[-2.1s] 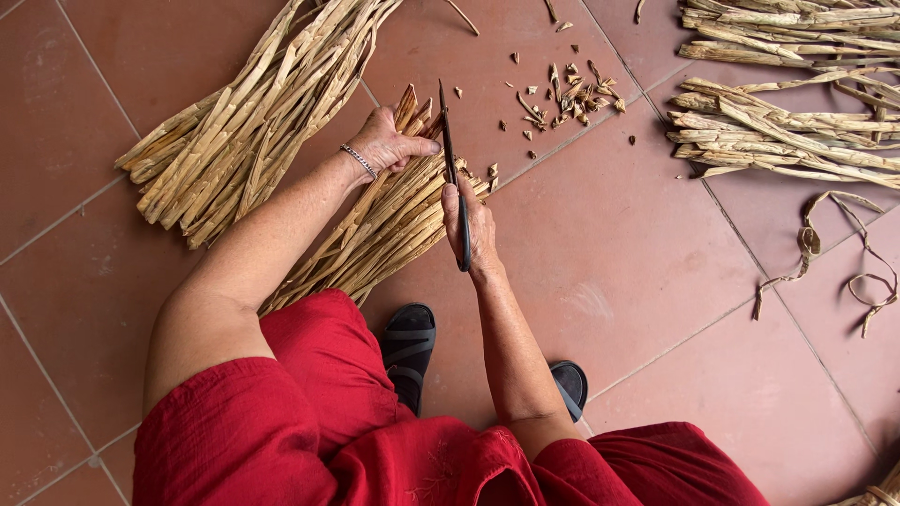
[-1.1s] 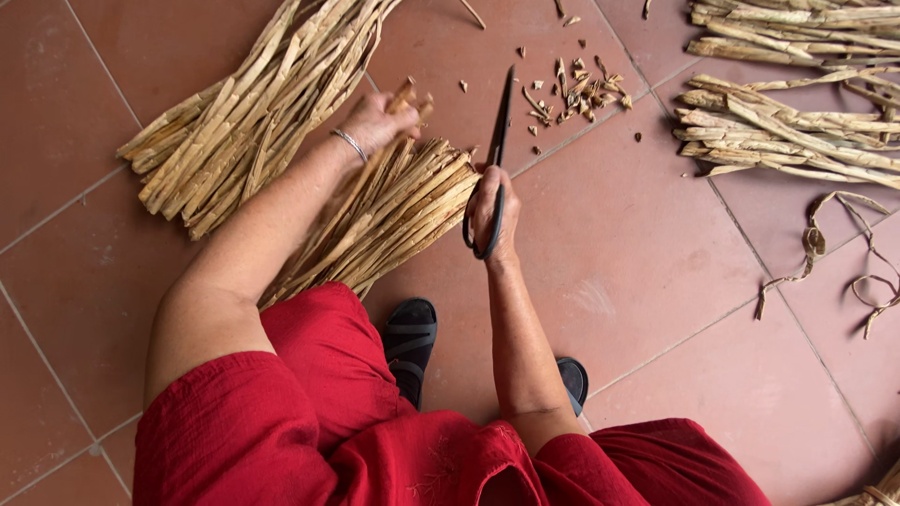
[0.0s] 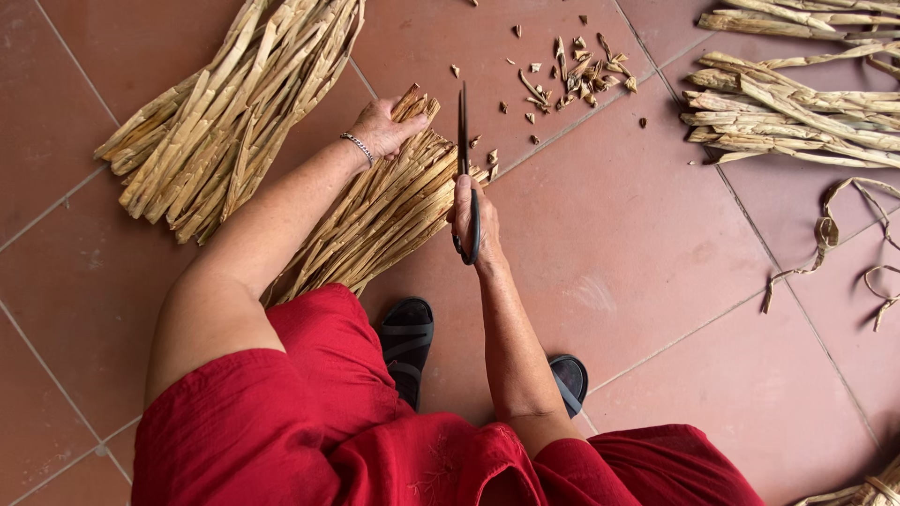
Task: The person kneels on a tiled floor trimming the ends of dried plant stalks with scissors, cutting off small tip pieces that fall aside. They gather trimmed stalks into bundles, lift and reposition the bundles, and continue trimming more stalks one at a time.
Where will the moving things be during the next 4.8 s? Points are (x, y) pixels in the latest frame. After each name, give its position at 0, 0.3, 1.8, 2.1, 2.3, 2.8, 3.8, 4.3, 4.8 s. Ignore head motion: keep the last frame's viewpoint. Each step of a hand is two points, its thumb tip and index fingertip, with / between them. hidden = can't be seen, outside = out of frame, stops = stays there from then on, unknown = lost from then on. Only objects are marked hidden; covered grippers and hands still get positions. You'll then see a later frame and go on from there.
black scissors: (464, 171) (449, 163) (509, 177) (498, 175) (483, 167) (456, 159) (491, 159) (526, 155) (517, 158)
handful of dried stalks: (352, 201) (355, 204) (354, 229) (359, 220) (348, 203) (354, 198) (341, 196) (311, 165) (282, 137)
left hand: (429, 121)/(417, 114) (430, 122)/(414, 120) (442, 158)/(420, 149) (419, 150)/(413, 150) (418, 127)/(415, 122) (426, 113)/(419, 113) (424, 104)/(418, 105) unknown
right hand: (464, 177)/(454, 183) (452, 172)/(450, 163) (522, 177)/(491, 181) (503, 177)/(480, 181) (484, 172)/(469, 174) (456, 173)/(462, 158) (465, 162)/(475, 152) (505, 155)/(505, 150) (496, 161)/(498, 158)

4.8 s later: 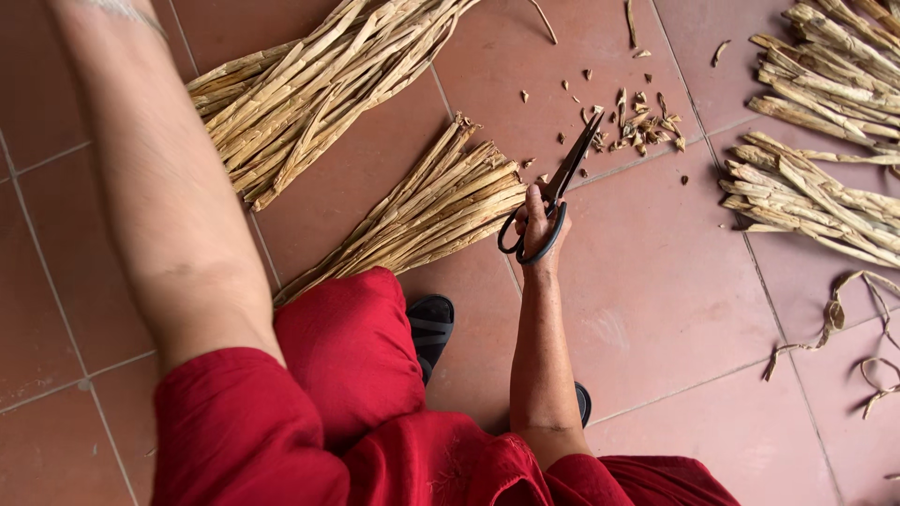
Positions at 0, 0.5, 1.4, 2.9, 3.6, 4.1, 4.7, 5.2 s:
black scissors: (554, 190) (551, 202) (552, 198) (542, 177) (542, 181) (555, 190) (515, 203) (493, 191)
handful of dried stalks: (338, 121) (318, 92) (341, 106) hidden hidden hidden hidden hidden
single dried stalk: hidden hidden hidden (489, 133) (483, 132) (285, 97) hidden hidden
left hand: outside (148, 126)/(184, 122) (240, 158)/(268, 191) (482, 141)/(478, 129) (476, 141)/(472, 131) (355, 113)/(356, 89) (431, 176)/(423, 170) (443, 174)/(440, 170)
right hand: (535, 188)/(535, 186) (535, 201)/(534, 201) (532, 196)/(532, 196) (543, 190)/(540, 171) (540, 192)/(529, 190) (557, 195)/(533, 196) (515, 205)/(499, 213) (496, 199)/(497, 190)

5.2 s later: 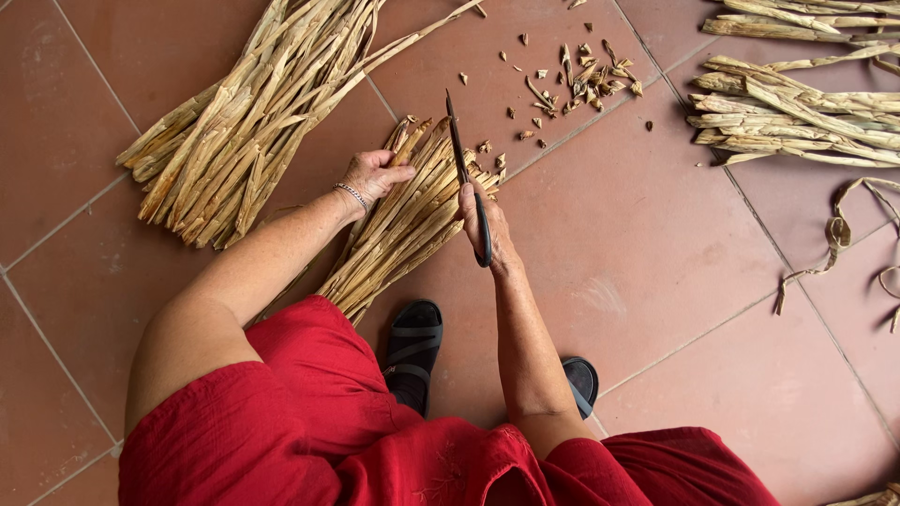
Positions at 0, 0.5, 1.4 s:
left hand: (412, 172)/(409, 169) (401, 157)/(403, 162) (402, 155)/(401, 167)

